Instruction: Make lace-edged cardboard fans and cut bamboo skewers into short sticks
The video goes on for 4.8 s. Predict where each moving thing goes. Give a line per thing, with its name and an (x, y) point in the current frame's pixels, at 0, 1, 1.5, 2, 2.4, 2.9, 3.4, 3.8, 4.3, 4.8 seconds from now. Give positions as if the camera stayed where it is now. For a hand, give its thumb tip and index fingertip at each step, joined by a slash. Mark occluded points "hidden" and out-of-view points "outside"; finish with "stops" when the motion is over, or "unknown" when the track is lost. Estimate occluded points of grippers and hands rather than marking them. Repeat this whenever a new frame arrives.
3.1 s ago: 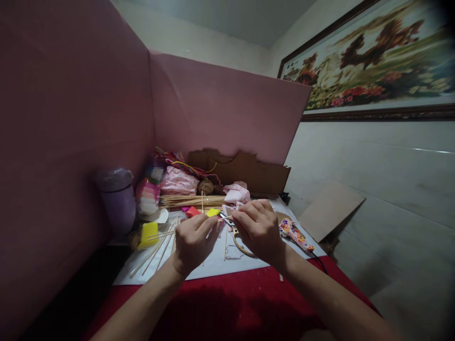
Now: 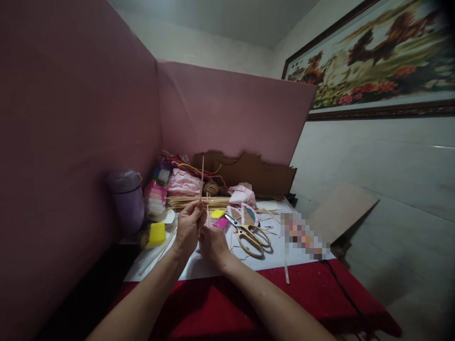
gold-handled scissors: (243, 233) (249, 227) (255, 236) (246, 231) (248, 228) (240, 222) (247, 240) stops
short bamboo stick: (207, 220) (206, 245) stops
bamboo skewer: (201, 194) (192, 200) (211, 201) (216, 211) (210, 206) (212, 207) (213, 221) stops
left hand: (203, 202)/(206, 204) (195, 200)/(197, 203) (212, 205)/(215, 212) (220, 212)/(222, 218) (214, 207)/(215, 215) (216, 207)/(215, 217) (221, 219)/(220, 225) (222, 220)/(218, 226) (221, 222)/(217, 230) (224, 220)/(221, 230)
right hand: (200, 234)/(198, 238) (252, 234)/(255, 223) (248, 252)/(250, 235) (238, 245)/(239, 230) (238, 239)/(242, 228) (246, 227)/(246, 219) (229, 215)/(225, 212) (227, 216)/(228, 217) (229, 218)/(230, 221) (228, 218)/(227, 221)

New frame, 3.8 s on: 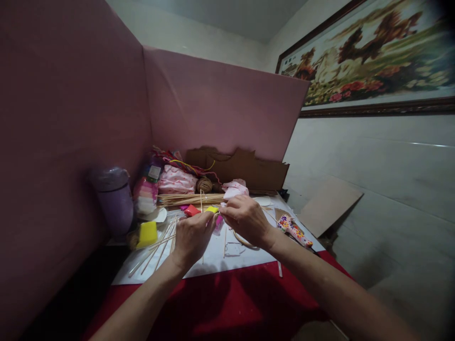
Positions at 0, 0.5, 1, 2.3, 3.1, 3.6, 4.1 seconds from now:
short bamboo stick: (203, 258) (203, 258) (203, 258) (203, 258) (203, 258) (203, 258) (203, 223)
bamboo skewer: (206, 220) (206, 222) (207, 220) (200, 222) (192, 238) (171, 242) hidden
left hand: (215, 217)/(211, 224) (215, 220)/(210, 227) (217, 217)/(215, 228) (208, 220)/(204, 229) (208, 205)/(209, 209) (179, 207)/(179, 216) (187, 197)/(190, 201)
right hand: (221, 214)/(222, 215) (223, 215)/(224, 218) (222, 215)/(221, 218) (217, 222)/(217, 224) (249, 206)/(245, 206) (226, 210)/(226, 212) (202, 238)/(198, 238)

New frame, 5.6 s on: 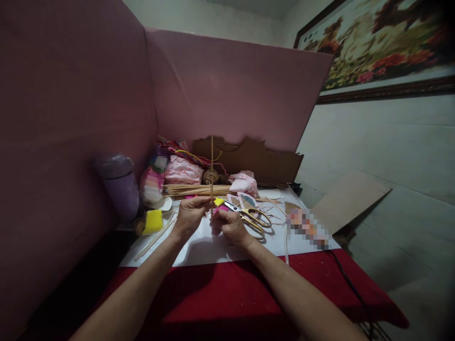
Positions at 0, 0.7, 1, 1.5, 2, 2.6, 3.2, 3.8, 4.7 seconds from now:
gold-handled scissors: (245, 215) (245, 215) (245, 215) (245, 215) (242, 213) (267, 217) (248, 221) (244, 220) (241, 220)
short bamboo stick: (212, 194) (209, 199) (207, 204) (206, 228) stops
bamboo skewer: (212, 182) (208, 182) (205, 182) (203, 182) (204, 183) (207, 188) (213, 204) stops
left hand: (215, 202)/(215, 199) (212, 198)/(214, 197) (208, 195)/(211, 195) (209, 192)/(210, 199) (208, 193)/(210, 199) (210, 193)/(212, 200) (220, 201)/(216, 211) stops
right hand: (211, 223)/(213, 225) (212, 229)/(214, 230) (211, 230)/(213, 230) (214, 223)/(214, 224) (249, 223)/(243, 206) (261, 234)/(258, 216) (240, 234)/(243, 220) (239, 233)/(241, 219) (233, 234)/(239, 222)

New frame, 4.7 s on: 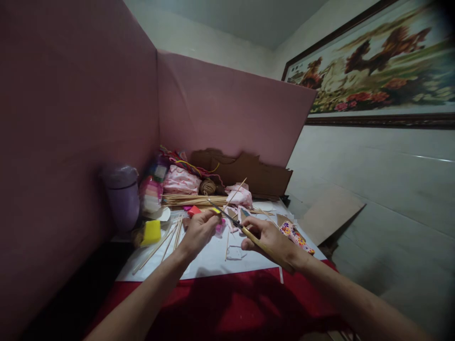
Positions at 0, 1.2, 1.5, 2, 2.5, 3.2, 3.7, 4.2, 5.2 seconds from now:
gold-handled scissors: (247, 233) (246, 236) (244, 240) (246, 241) (246, 242) (246, 241) (252, 238) (238, 223) (246, 228)
bamboo skewer: (215, 217) (216, 215) (212, 217) (215, 218) (216, 217) (216, 217) (201, 215) (212, 215) (210, 221)
left hand: (221, 215)/(218, 223) (221, 215)/(217, 223) (218, 221)/(217, 227) (223, 217)/(210, 227) (222, 215)/(217, 226) (222, 217)/(218, 227) (210, 205)/(203, 215) (217, 210)/(216, 217) (219, 222)/(217, 229)
right hand: (237, 246)/(240, 234) (235, 248)/(240, 235) (230, 249)/(238, 240) (233, 257)/(241, 241) (234, 256)/(242, 242) (235, 256)/(244, 243) (242, 247)/(246, 237) (243, 228)/(242, 219) (229, 216)/(228, 213)

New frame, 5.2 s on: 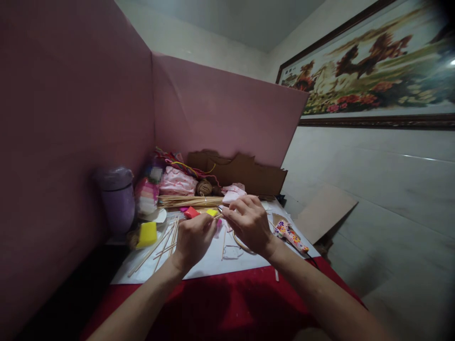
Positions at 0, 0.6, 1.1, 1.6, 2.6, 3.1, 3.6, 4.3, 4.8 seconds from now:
short bamboo stick: (188, 263) (188, 263) (188, 263) (188, 263) (188, 263) (202, 225) (212, 215) (255, 197) (255, 195)
bamboo skewer: (206, 222) (207, 222) (202, 224) (195, 246) (205, 241) (181, 235) (165, 235) (169, 248) (168, 261)
left hand: (215, 222)/(213, 230) (214, 220)/(209, 231) (220, 222)/(212, 232) (216, 215)/(213, 221) (206, 206)/(203, 211) (201, 205)/(197, 209) (179, 217)/(172, 224) (183, 213)/(181, 216) unknown
right hand: (224, 216)/(223, 213) (223, 215)/(226, 217) (225, 216)/(226, 220) (240, 205)/(240, 210) (212, 213)/(212, 221) (198, 238)/(200, 247) (205, 226)/(206, 236) (244, 204)/(236, 207) (244, 204)/(237, 210)

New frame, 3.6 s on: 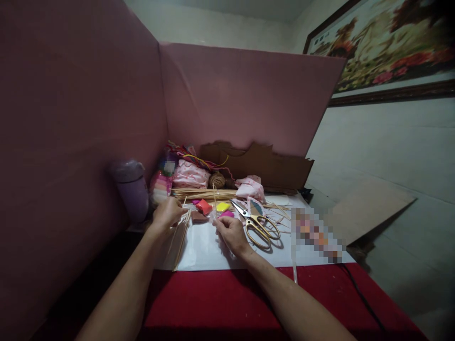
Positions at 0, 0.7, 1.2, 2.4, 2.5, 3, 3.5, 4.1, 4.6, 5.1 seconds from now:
short bamboo stick: (215, 208) (267, 190) (269, 188) (259, 188) (259, 188) (260, 188) (274, 192) (274, 192) (262, 191) (246, 198)
bamboo skewer: (176, 225) (180, 237) (178, 250) hidden hidden hidden hidden hidden hidden hidden
small bunch of bamboo skewers: hidden hidden hidden hidden hidden (216, 193) (243, 193) (220, 216) (220, 210) (221, 211)
left hand: (189, 208)/(183, 215) (193, 204)/(192, 208) unknown
right hand: (214, 218)/(215, 229) (257, 197)/(249, 200) (257, 197)/(249, 203) (250, 200)/(246, 206) (250, 200)/(246, 206) (251, 199)/(246, 206) (262, 200)/(254, 203) (258, 199)/(251, 202) (250, 199)/(244, 206) (239, 202)/(235, 211)

